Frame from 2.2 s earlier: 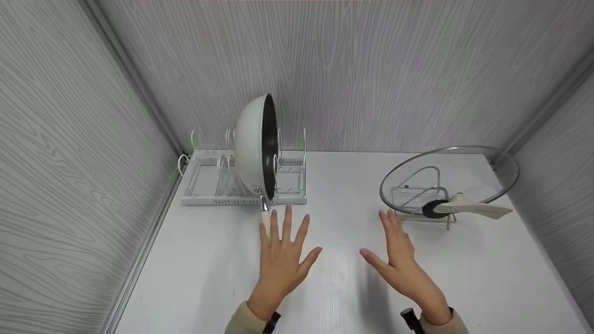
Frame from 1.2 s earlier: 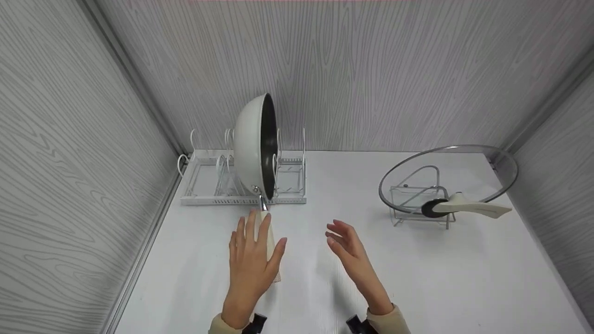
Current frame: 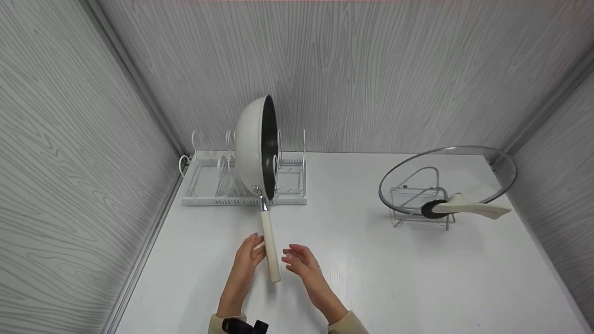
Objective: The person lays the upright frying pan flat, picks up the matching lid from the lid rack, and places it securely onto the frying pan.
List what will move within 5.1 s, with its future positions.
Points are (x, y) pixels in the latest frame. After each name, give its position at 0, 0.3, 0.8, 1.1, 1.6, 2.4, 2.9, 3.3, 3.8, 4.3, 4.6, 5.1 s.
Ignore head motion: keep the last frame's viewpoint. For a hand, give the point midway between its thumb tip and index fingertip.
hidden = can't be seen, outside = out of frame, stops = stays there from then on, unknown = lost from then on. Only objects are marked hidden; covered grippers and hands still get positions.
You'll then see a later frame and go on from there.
white frying pan: (259, 149) (259, 149) (259, 149) (259, 149) (258, 149) (259, 148) (259, 148) (259, 148) (257, 144) (253, 135) (251, 131) (254, 128)
left hand: (252, 229) (252, 226) (257, 219) (262, 216) (268, 214) (272, 215) stops
right hand: (285, 246) (276, 248) (264, 247) (258, 253) (255, 257) (259, 259) (258, 261) (259, 263) (259, 263) (259, 264) (261, 265) (262, 270)

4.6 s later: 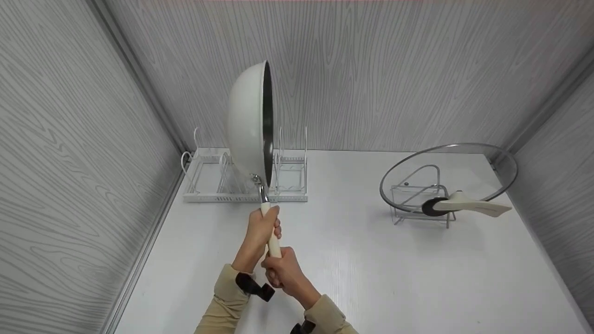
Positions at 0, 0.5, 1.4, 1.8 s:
right hand: (262, 261) (263, 265) (261, 278) (261, 283)

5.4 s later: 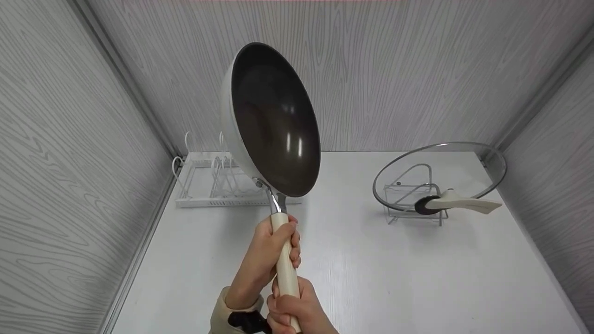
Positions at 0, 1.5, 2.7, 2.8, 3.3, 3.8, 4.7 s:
white frying pan: (272, 122) (259, 133) (276, 128) (278, 130) (283, 137) (289, 142) (293, 146)
left hand: (293, 219) (290, 229) (301, 213) (301, 212) (300, 215) (307, 219) (302, 215)
right hand: (269, 296) (277, 286) (281, 285) (282, 284) (278, 285) stops

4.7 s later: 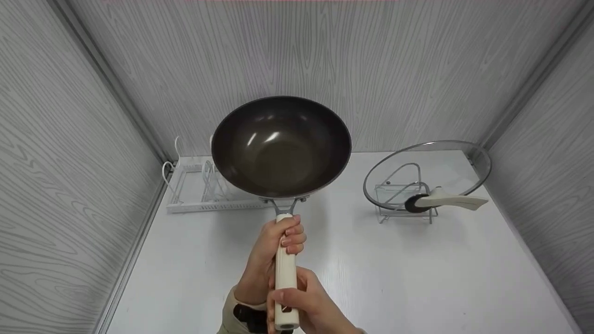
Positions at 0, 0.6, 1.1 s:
right hand: (268, 284) (294, 275) (332, 189)

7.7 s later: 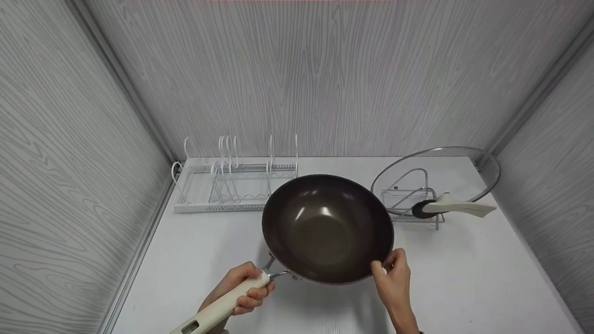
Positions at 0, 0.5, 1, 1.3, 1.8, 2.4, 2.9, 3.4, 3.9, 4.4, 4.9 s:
white frying pan: (327, 229) (333, 237) (339, 244) (342, 247) (344, 249) (345, 250) (344, 251) (343, 250) (343, 250) (341, 249) (338, 250)
left hand: (261, 275) (266, 280) (269, 283) (273, 283) (274, 285) (276, 284) (275, 283) (273, 278) (269, 271) (262, 263) (257, 263)
right hand: (379, 257) (383, 268) (386, 277) (388, 278) (389, 282) (390, 282) (388, 283) (384, 285) (378, 289) (371, 291) (363, 294)

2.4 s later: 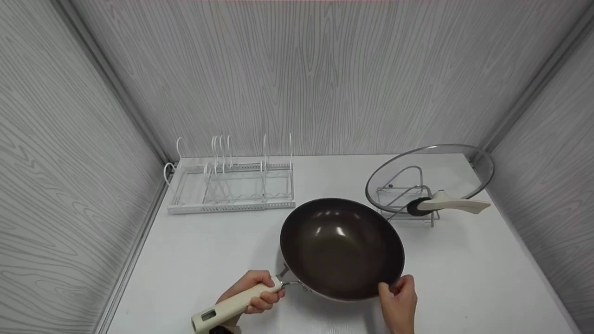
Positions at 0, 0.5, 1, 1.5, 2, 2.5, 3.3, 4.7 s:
white frying pan: (342, 250) (341, 251) (339, 250) (339, 249) (338, 249) (334, 250) (331, 250) (330, 251)
left hand: (272, 285) (271, 284) (269, 279) (265, 272) (258, 265) (253, 264) (248, 259) (248, 261)
right hand: (386, 280) (385, 282) (381, 283) (375, 288) (367, 289) (360, 292) (350, 296) (343, 301)

